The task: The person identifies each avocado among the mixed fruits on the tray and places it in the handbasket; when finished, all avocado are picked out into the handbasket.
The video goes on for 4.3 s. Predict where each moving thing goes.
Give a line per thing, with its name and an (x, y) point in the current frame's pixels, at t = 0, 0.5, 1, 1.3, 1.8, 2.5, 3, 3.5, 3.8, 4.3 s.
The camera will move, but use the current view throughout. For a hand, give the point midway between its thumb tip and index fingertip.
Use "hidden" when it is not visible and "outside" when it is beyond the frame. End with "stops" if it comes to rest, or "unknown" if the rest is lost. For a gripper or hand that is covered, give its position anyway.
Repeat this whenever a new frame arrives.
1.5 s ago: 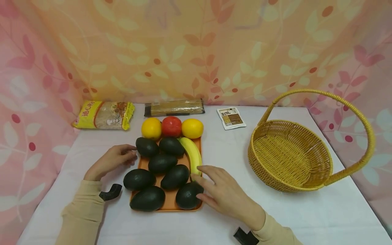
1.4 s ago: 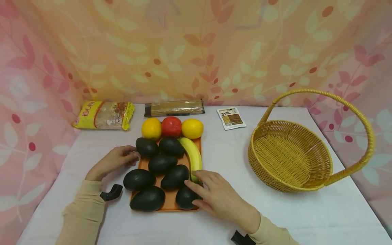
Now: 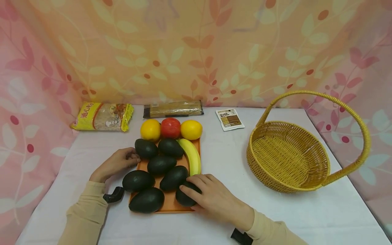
dark green avocado: (189, 194) (211, 165) (247, 134) (261, 124) (275, 124) (271, 132) (270, 137) (271, 137) (271, 137) hidden
right hand: (185, 200) (208, 169) (244, 136) (260, 125) (276, 123) (271, 133) (268, 135) (271, 135) (270, 136) (258, 122)

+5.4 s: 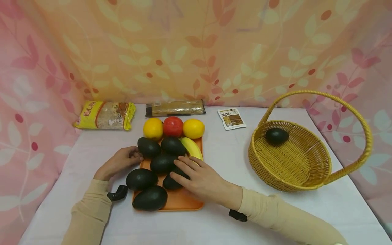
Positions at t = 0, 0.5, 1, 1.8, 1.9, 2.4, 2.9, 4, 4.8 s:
dark green avocado: (175, 179) (175, 178) (178, 179) (181, 171) (186, 165) (224, 133) (264, 119) (294, 137) (290, 137)
right hand: (176, 181) (172, 187) (173, 185) (177, 172) (182, 167) (221, 133) (264, 120) (297, 139) (291, 141)

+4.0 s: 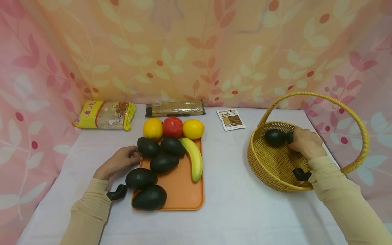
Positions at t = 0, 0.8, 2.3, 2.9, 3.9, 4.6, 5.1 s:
dark green avocado: (149, 198) (149, 198) (149, 198) (148, 201) (184, 163) (244, 129) (270, 139)
right hand: (295, 139) (289, 142) (156, 198) (147, 204) (182, 168) (243, 130) (270, 139)

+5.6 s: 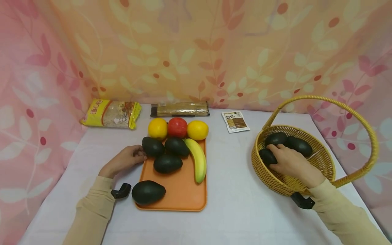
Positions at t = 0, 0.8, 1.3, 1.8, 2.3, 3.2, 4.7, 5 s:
dark green avocado: (148, 193) (148, 193) (148, 193) (148, 193) (148, 193) (146, 193) (216, 149) (254, 141)
right hand: (269, 157) (267, 154) (264, 152) (238, 143) (179, 172) (139, 200) (208, 152) (249, 141)

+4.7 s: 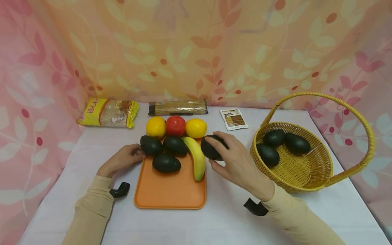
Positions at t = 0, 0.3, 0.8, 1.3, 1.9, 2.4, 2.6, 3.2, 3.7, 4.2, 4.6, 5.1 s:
dark green avocado: (214, 148) (252, 138) (294, 140) (288, 147) (285, 152) stops
right hand: (207, 151) (247, 139) (293, 140) (286, 148) (283, 153) (283, 152) (282, 151) (249, 139) (201, 151) (171, 164) (160, 172) (160, 176)

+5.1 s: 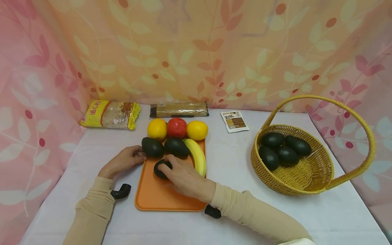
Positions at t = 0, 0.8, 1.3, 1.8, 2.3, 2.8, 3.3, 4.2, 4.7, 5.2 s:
dark green avocado: (164, 169) (173, 165) (221, 141) (271, 139) (308, 144) (309, 154) (306, 161) (313, 167) stops
right hand: (161, 177) (169, 169) (217, 142) (269, 138) (307, 143) (312, 155) (307, 162) (277, 138) (220, 136) (179, 146)

